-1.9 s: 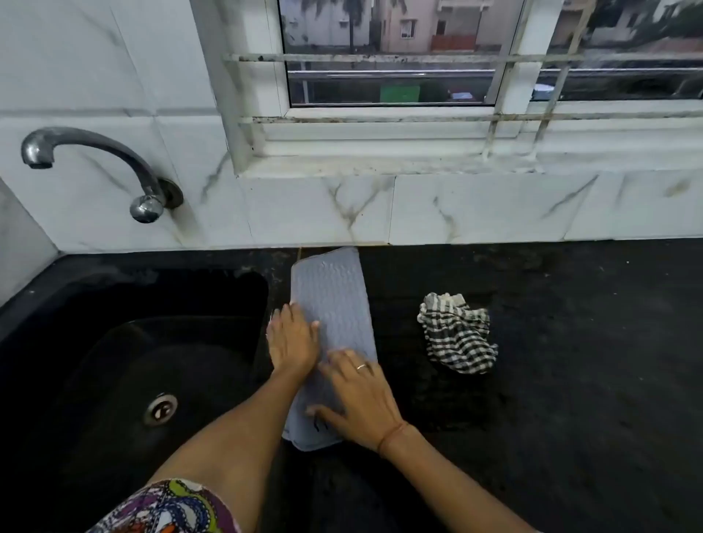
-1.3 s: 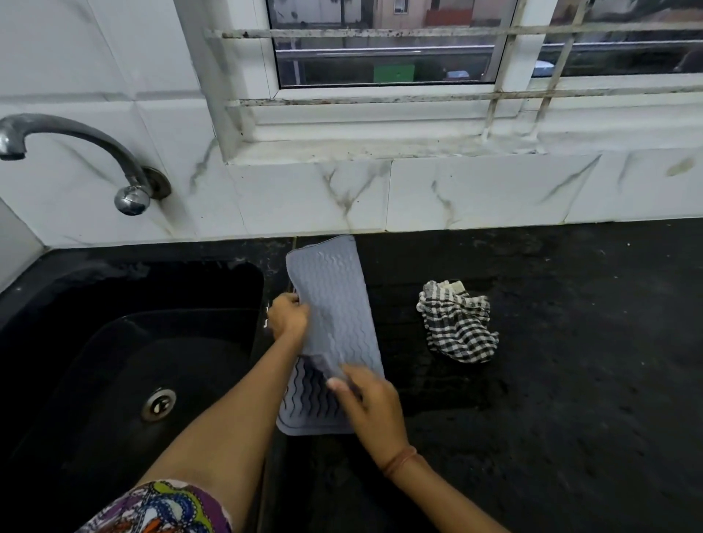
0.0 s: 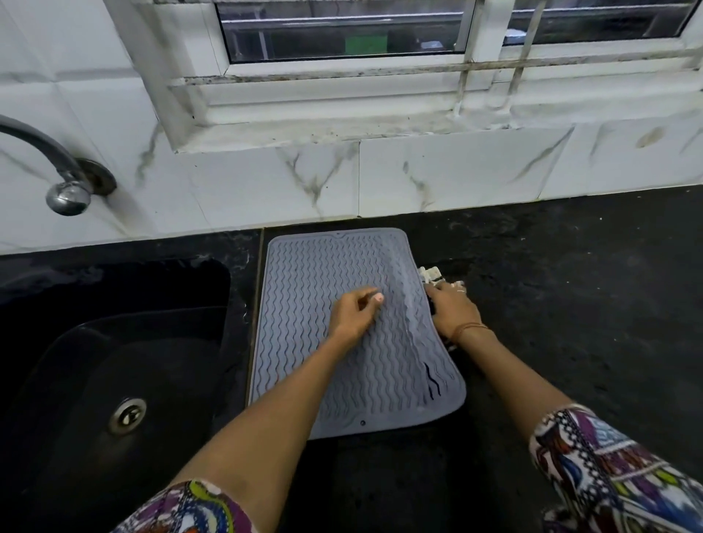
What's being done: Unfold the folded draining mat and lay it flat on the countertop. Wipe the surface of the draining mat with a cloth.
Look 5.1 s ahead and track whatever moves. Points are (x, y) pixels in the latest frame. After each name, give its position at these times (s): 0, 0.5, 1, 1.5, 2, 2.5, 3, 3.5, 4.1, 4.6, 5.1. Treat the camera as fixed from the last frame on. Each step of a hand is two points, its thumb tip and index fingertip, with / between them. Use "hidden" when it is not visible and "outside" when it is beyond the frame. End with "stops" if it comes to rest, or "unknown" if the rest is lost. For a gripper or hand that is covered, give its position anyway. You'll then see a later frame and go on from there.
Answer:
black-and-white checkered cloth: (439, 292) (451, 259) (328, 245) (331, 240) (330, 239) (359, 232) (369, 231) (379, 231) (330, 250) (310, 252) (294, 250)
left hand: (380, 297)/(376, 290) (290, 295)/(292, 287) (298, 291)/(285, 273) (283, 271)/(274, 255) (285, 273)/(275, 254) (288, 271)/(279, 249) (286, 270)/(279, 249) (285, 270)/(279, 249) (285, 269)/(280, 249) (271, 278)/(268, 258) (272, 280)/(272, 262)
right hand: (420, 308)/(422, 291) (454, 251)/(461, 245) (328, 240)/(330, 238) (331, 242)/(334, 232) (332, 240)/(334, 229) (358, 233)/(364, 229) (368, 233)/(371, 229) (376, 231)/(382, 229) (324, 249)/(328, 239) (302, 253)/(306, 241) (286, 251)/(287, 243)

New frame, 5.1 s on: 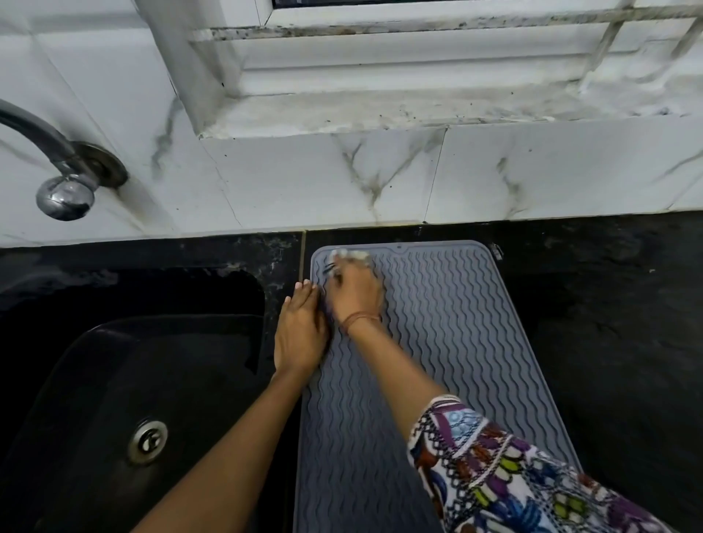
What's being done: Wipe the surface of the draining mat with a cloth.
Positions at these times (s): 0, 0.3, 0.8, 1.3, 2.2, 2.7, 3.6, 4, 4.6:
black-and-white checkered cloth: (346, 271) (404, 282) (431, 291) (437, 289) (421, 300) (412, 299) (404, 296) (439, 306) (378, 284)
left hand: (317, 309)/(316, 284) (315, 306)/(315, 282) (314, 309)/(311, 286) (314, 314)/(314, 285) (313, 313)/(315, 285) (314, 314)/(316, 286) (313, 312)/(315, 286) (312, 324)/(306, 304) (308, 329)/(307, 305)
right hand: (335, 272)/(336, 259) (413, 263)/(405, 243) (443, 269)/(440, 253) (449, 267)/(441, 256) (424, 279)/(417, 264) (411, 289)/(409, 269) (398, 296)/(407, 272) (451, 293)/(456, 271) (377, 282)/(375, 267)

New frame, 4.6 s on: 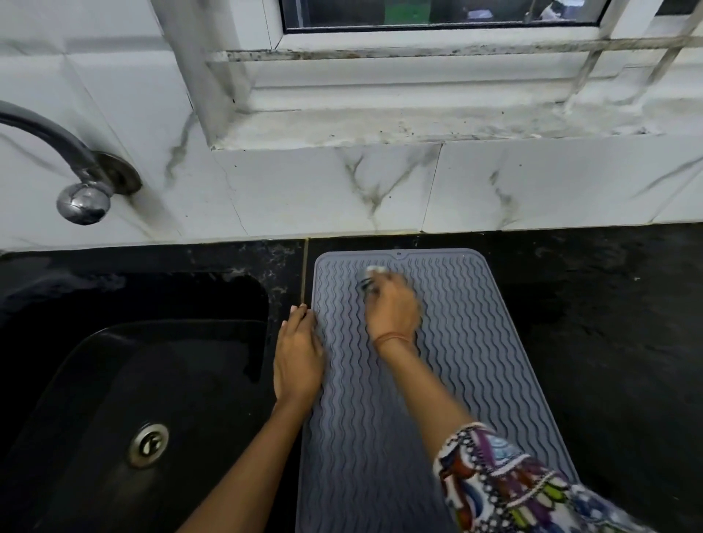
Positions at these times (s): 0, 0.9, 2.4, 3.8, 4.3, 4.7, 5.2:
black-and-white checkered cloth: (378, 289) (465, 317) (461, 342) (319, 353) (357, 352) (462, 340) (490, 350)
left hand: (311, 331)/(310, 308) (307, 328)/(309, 311) (309, 344)/(307, 322) (307, 366)/(308, 338) stops
right hand: (377, 287)/(375, 273) (479, 301)/(474, 281) (470, 326)/(468, 300) (319, 358)/(309, 333) (350, 366)/(344, 334) (458, 342)/(460, 316) (493, 347)/(495, 319)

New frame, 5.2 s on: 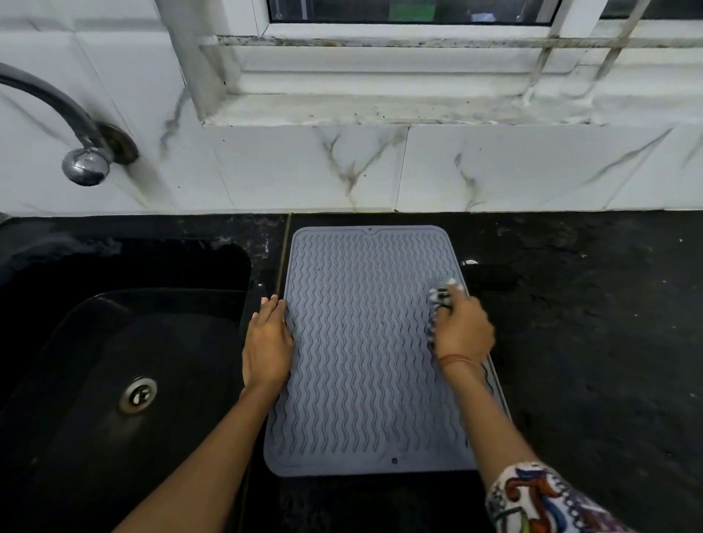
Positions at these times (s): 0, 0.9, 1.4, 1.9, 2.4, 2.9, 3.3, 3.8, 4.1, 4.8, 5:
black-and-white checkered cloth: (444, 309) (471, 328) (434, 342) (311, 337) (286, 330) (302, 336) (413, 344) (442, 342) (396, 350) (471, 347) (386, 346)
left hand: (280, 320)/(281, 298) (281, 333)/(279, 313) (280, 339)/(279, 316) (278, 341)/(280, 314) (280, 342)/(278, 312) (279, 356)/(278, 330) stops
right hand: (446, 305)/(450, 283) (489, 314)/(486, 292) (449, 324)/(444, 300) (313, 346)/(304, 315) (282, 343)/(273, 315) (297, 345)/(294, 317) (423, 331)/(426, 303) (452, 331)/(456, 305) (405, 339)/(398, 311) (484, 337)/(487, 313) (381, 354)/(381, 326)

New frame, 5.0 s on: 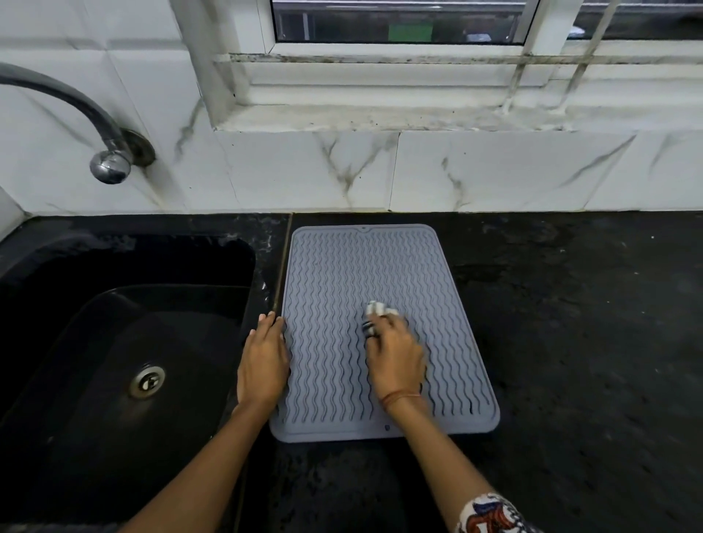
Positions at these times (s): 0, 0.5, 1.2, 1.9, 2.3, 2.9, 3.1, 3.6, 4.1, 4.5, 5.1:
black-and-white checkered cloth: (378, 325) (389, 333) (377, 362) (378, 353) (295, 372) (338, 375) (395, 358) (440, 366) (465, 372) (412, 387) (413, 391)
left hand: (279, 336)/(280, 316) (278, 334)/(280, 315) (279, 351)/(278, 327) (277, 351)/(277, 329) (276, 351)/(277, 325) (277, 349)/(278, 327) (277, 349)/(277, 328) (276, 350)/(276, 328) (276, 352)/(276, 328) stops
right hand: (373, 333)/(373, 308) (379, 343)/(385, 313) (374, 347)/(370, 317) (392, 337)/(390, 310) (311, 360)/(299, 328) (360, 359)/(350, 329) (406, 344)/(410, 317) (452, 346)/(453, 321) (481, 349)/(482, 322) (422, 368)/(418, 335) (430, 366)/(429, 334)

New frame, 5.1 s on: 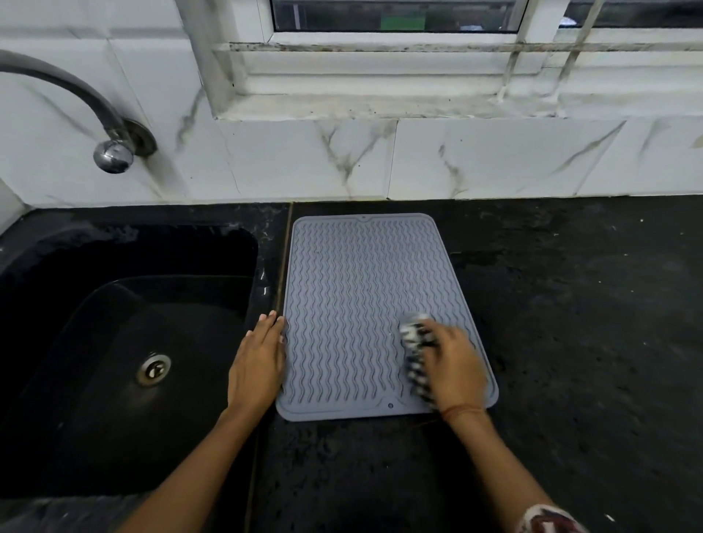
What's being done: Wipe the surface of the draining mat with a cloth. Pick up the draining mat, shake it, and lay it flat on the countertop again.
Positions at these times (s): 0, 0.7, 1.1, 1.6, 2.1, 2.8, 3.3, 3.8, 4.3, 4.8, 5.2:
gray silicone draining mat: (375, 306) (375, 306) (375, 306) (375, 306) (375, 306) (375, 306) (376, 310) (385, 234) (378, 307) (375, 307) (378, 239)
black-and-white checkered cloth: (418, 354) (352, 339) (349, 372) (397, 358) (368, 357) (525, 290) (560, 316) stops
left hand: (279, 336)/(279, 314) (282, 335)/(281, 313) (279, 337)/(278, 314) (287, 334)/(284, 310) (287, 334)/(283, 306) (288, 341)/(295, 309) (294, 326)/(282, 323) (282, 191)/(291, 192) (291, 316)/(284, 311) (301, 320)/(294, 319) (280, 214)/(289, 217)
right hand: (431, 343)/(429, 314) (363, 342)/(359, 315) (350, 392)/(345, 349) (404, 349)/(395, 320) (368, 370)/(360, 338) (508, 289)/(520, 267) (452, 321)/(473, 319) (491, 158)/(494, 158) (464, 323)/(481, 318) (453, 310)/(464, 312) (472, 171)/(470, 172)

